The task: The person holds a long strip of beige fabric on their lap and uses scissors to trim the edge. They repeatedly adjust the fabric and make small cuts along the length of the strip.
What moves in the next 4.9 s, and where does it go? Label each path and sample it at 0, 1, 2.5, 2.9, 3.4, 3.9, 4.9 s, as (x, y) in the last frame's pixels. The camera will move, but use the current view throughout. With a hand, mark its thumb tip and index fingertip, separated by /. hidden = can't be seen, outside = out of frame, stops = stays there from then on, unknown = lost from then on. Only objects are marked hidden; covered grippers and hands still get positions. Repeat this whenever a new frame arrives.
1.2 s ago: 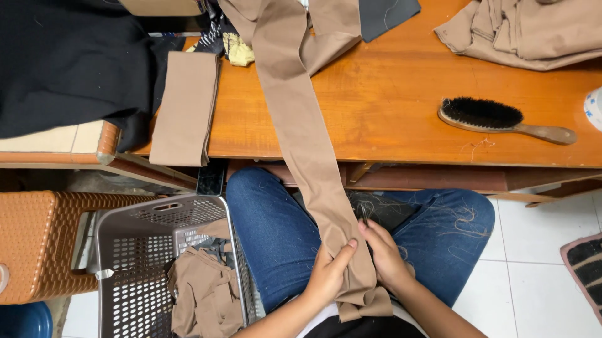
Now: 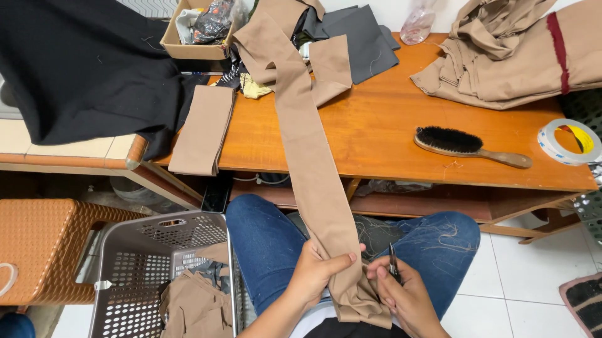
small black scissors: (393, 266) (364, 263) (370, 282) (368, 285) (368, 281) (366, 274) (372, 271)
left hand: (357, 256)/(357, 241) (337, 256)/(338, 249) (356, 256)/(358, 254) (357, 257)/(356, 256) (357, 257)/(357, 264) (358, 257)/(357, 267) (352, 264)/(353, 248)
right hand: (377, 268)/(367, 271) (343, 263)/(345, 263) (372, 270)/(350, 264) (368, 267)/(347, 267) (368, 266)/(351, 261) (368, 264)/(351, 258) (354, 271)/(356, 276)

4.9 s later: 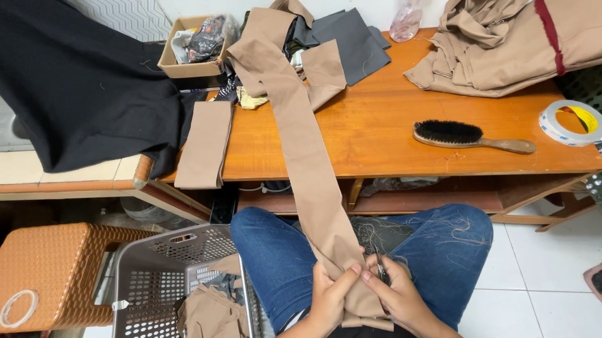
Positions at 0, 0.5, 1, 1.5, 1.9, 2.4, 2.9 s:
long beige fabric strip: (310, 171) (311, 176) (304, 182) (300, 190) stops
small black scissors: (381, 270) (380, 271) (377, 278) (379, 283) stops
left hand: (359, 263)/(360, 248) (349, 250)/(349, 231) (360, 262)/(357, 245) (360, 267)/(344, 254) (363, 270)/(339, 249) (365, 269)/(344, 250) (364, 267)/(350, 255)
right hand: (363, 271)/(366, 276) (371, 276)/(374, 283) (379, 266)/(372, 285) (379, 267)/(374, 290) (381, 270)/(373, 295) stops

